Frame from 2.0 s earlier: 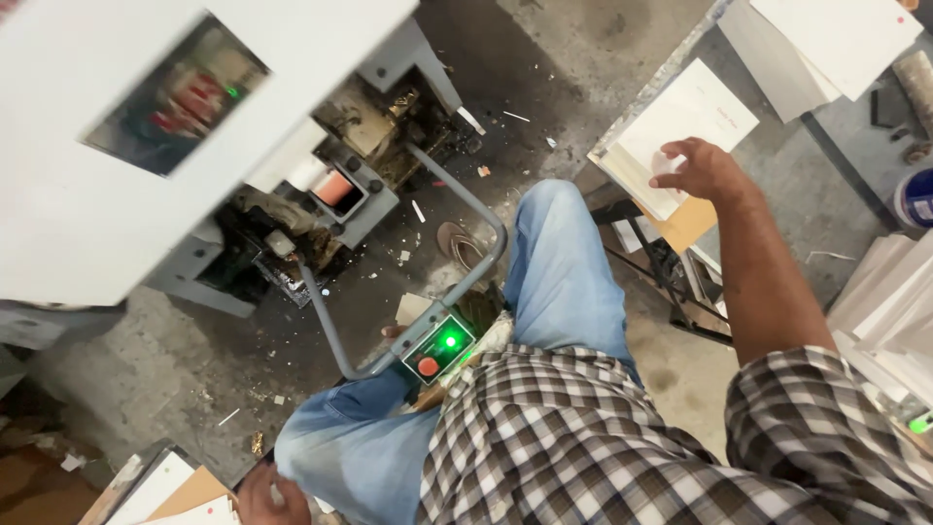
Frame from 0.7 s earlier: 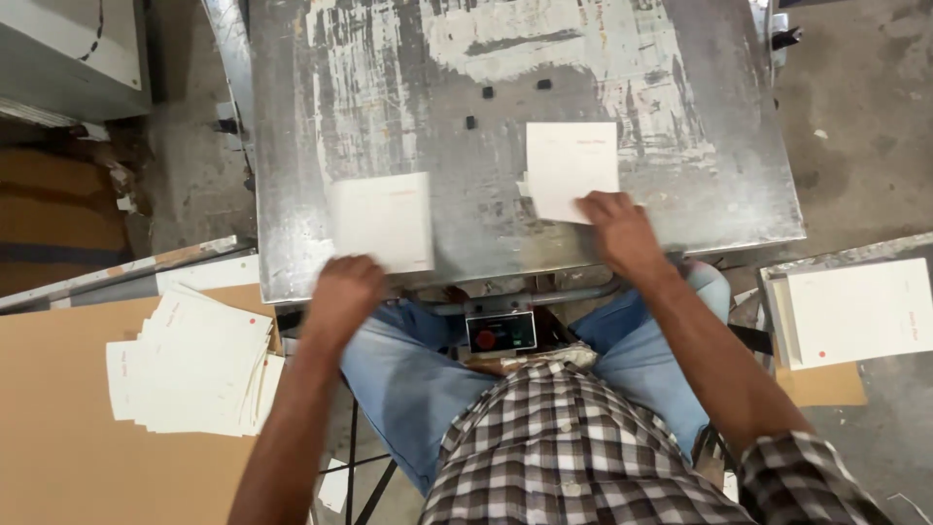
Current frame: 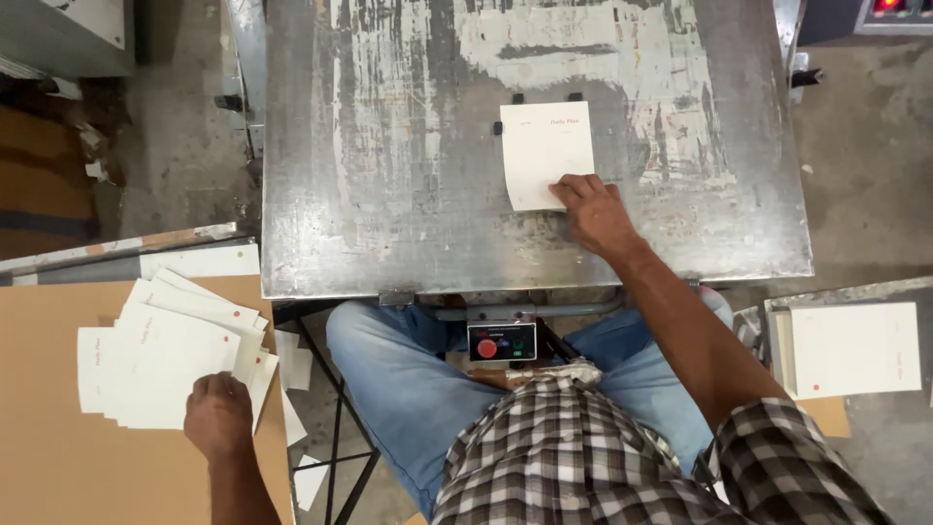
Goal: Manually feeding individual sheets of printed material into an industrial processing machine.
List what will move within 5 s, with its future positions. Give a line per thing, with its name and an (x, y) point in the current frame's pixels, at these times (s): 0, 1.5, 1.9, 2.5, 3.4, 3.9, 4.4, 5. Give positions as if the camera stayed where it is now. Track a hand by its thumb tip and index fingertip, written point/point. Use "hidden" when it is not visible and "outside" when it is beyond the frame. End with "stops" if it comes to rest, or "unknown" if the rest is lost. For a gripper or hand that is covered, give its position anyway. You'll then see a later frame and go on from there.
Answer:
white printed sheet: (175, 370) hidden hidden hidden (205, 360) (205, 360) hidden hidden
white printed sheet: (548, 155) hidden hidden hidden (556, 155) (429, 222) (194, 363) (187, 368)
white printed sheet: (856, 349) (856, 349) (856, 349) (858, 348) (916, 316) (608, 183) (554, 157) (559, 163)
right hand: (576, 211)/(556, 188) (750, 261)/(764, 250) (780, 350)/(833, 342) (793, 367)/(819, 350) (882, 340)/(882, 332) (641, 243)/(624, 208) (583, 216)/(563, 189) (571, 230)/(564, 189)

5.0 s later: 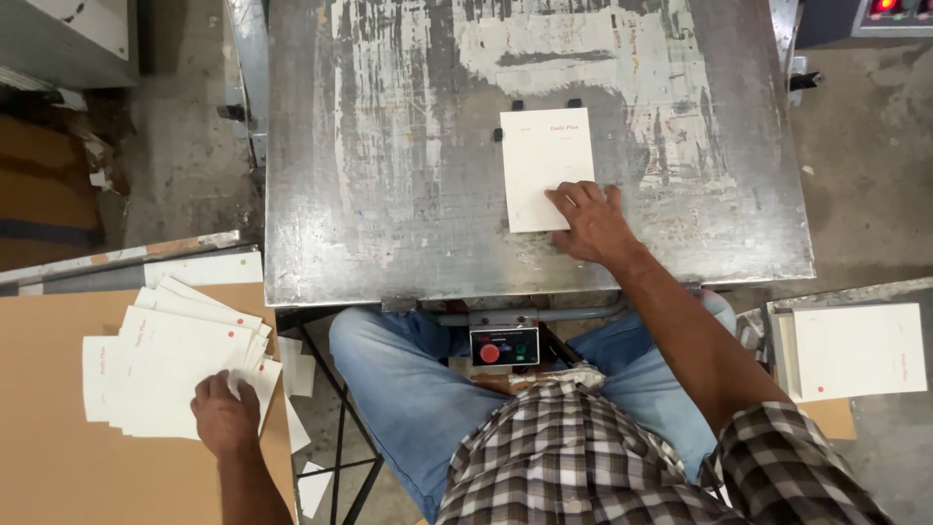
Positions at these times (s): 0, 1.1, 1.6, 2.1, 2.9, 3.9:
white printed sheet: (548, 168) hidden hidden hidden (570, 167) (193, 340)
white printed sheet: (860, 350) (860, 350) (860, 350) (872, 349) (885, 337) (559, 168)
right hand: (561, 233)/(554, 193) (670, 203)/(684, 183) (779, 355)/(826, 342) (791, 366)/(816, 349) (852, 366)/(850, 352) (586, 227)/(565, 201)

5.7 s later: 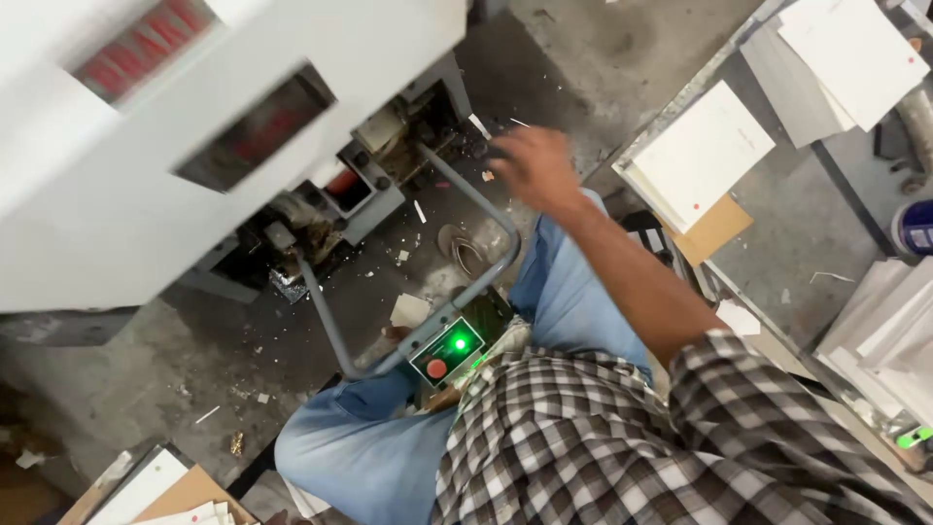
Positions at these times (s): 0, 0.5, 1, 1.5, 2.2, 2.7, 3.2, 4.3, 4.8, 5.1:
white printed sheet: hidden hidden hidden (238, 156) (315, 255) outside outside outside stops
white printed sheet: (703, 152) (703, 152) (698, 143) (697, 128) (561, 35) (341, 222) (320, 220) (217, 135) hidden hidden
right hand: (495, 168)/(496, 141) (646, 196)/(669, 159) (658, 199)/(670, 168) (664, 181)/(672, 157) (605, 117)/(603, 119) (417, 245)/(382, 234) (395, 232)/(364, 228) (284, 183)/(263, 132) (602, 177)/(620, 150) (649, 200)/(669, 164)

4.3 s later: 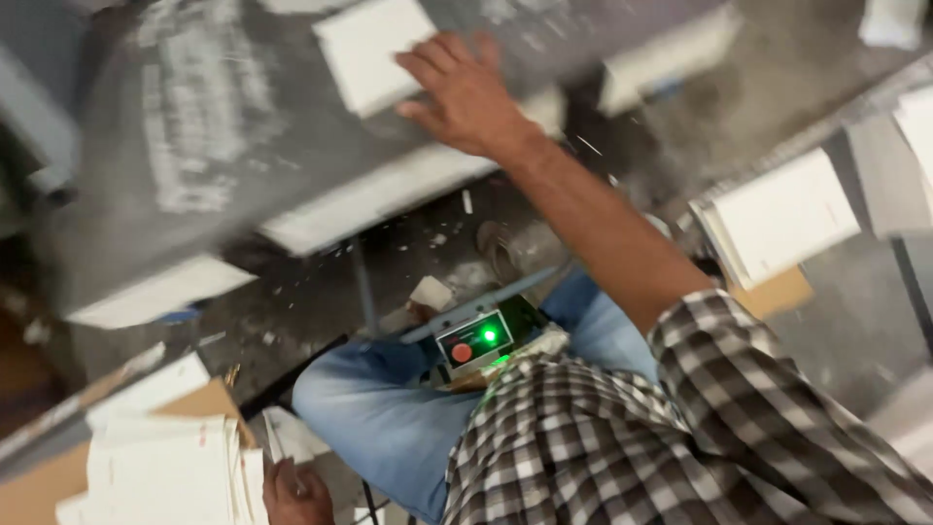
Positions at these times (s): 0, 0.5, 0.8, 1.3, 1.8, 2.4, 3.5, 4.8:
white printed sheet: (379, 51) hidden hidden hidden (395, 87) (420, 189) (146, 524) hidden
white printed sheet: (787, 213) (787, 213) (787, 213) (786, 217) (791, 210) hidden (422, 170) hidden
left hand: (297, 472)/(288, 460) (287, 436)/(280, 431) (288, 433)/(281, 424) (284, 429)/(279, 420) (405, 244)/(404, 232) (425, 244)/(427, 240) (220, 499)/(221, 498) unknown
right hand: (410, 118)/(409, 64) (684, 215)/(709, 194) (718, 251)/(747, 223) (727, 258)/(744, 231) (756, 250)/(754, 232) (749, 158)/(731, 167) (475, 209)/(446, 195) (570, 156)/(578, 132)

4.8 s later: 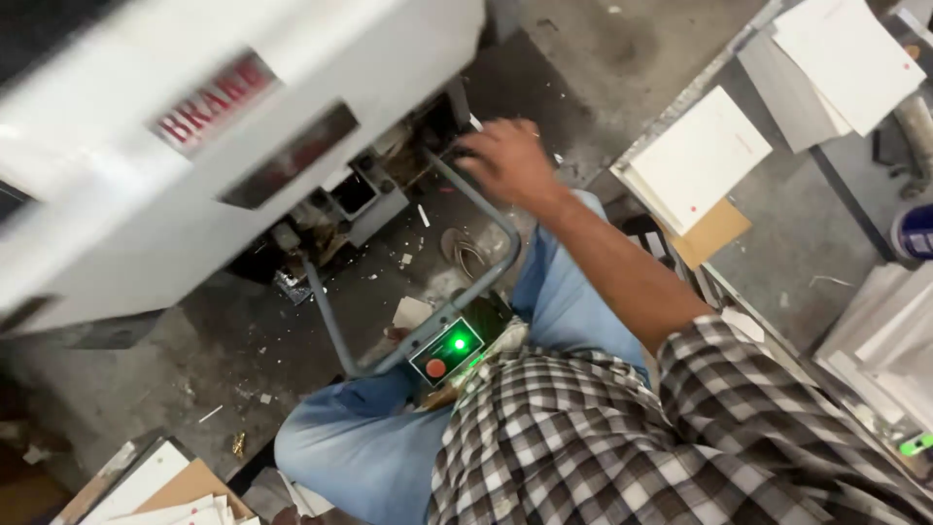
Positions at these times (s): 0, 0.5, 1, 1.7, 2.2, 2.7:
white printed sheet: hidden hidden hidden (301, 200) (323, 244) outside
white printed sheet: (700, 156) (700, 156) (699, 157) (703, 146) (540, 39) (351, 213)
right hand: (463, 166)/(464, 141) (643, 206)/(668, 171) (663, 208)/(672, 178) (696, 179)/(693, 170) (594, 124)/(593, 125) (412, 239)/(380, 230)

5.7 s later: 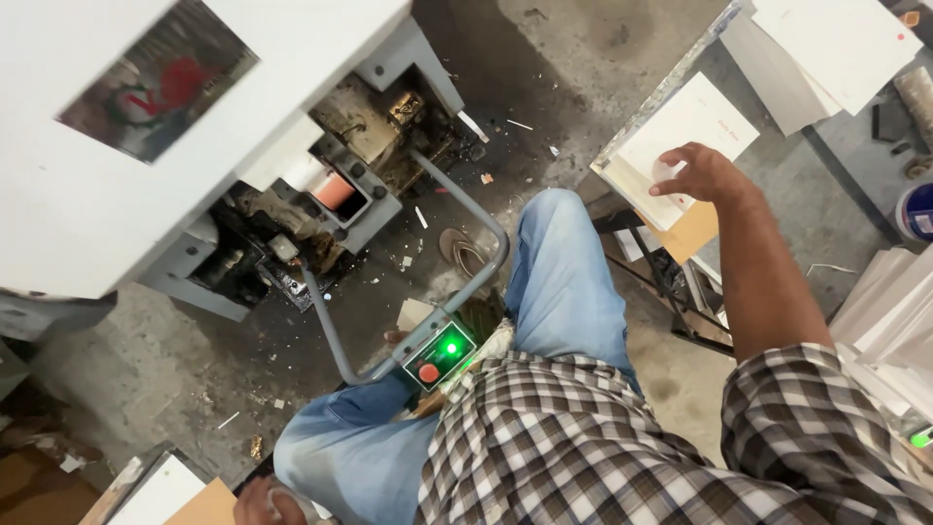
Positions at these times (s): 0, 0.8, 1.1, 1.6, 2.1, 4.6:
white printed sheet: hidden (312, 217) (311, 267) outside outside hidden
white printed sheet: (688, 139) (689, 82) (422, 97) (312, 222) (315, 220) hidden
white printed sheet: hidden (621, 184) (621, 184) (621, 184) (621, 184) (689, 139)
left hand: (286, 494)/(276, 495) (353, 274)/(341, 255) (331, 326)/(329, 320) outside outside (286, 481)/(278, 470)
right hand: (652, 195)/(665, 161) (694, 126)/(687, 122) (485, 158)/(462, 145) (387, 235)/(351, 232) (384, 231)/(354, 231) (654, 192)/(662, 160)

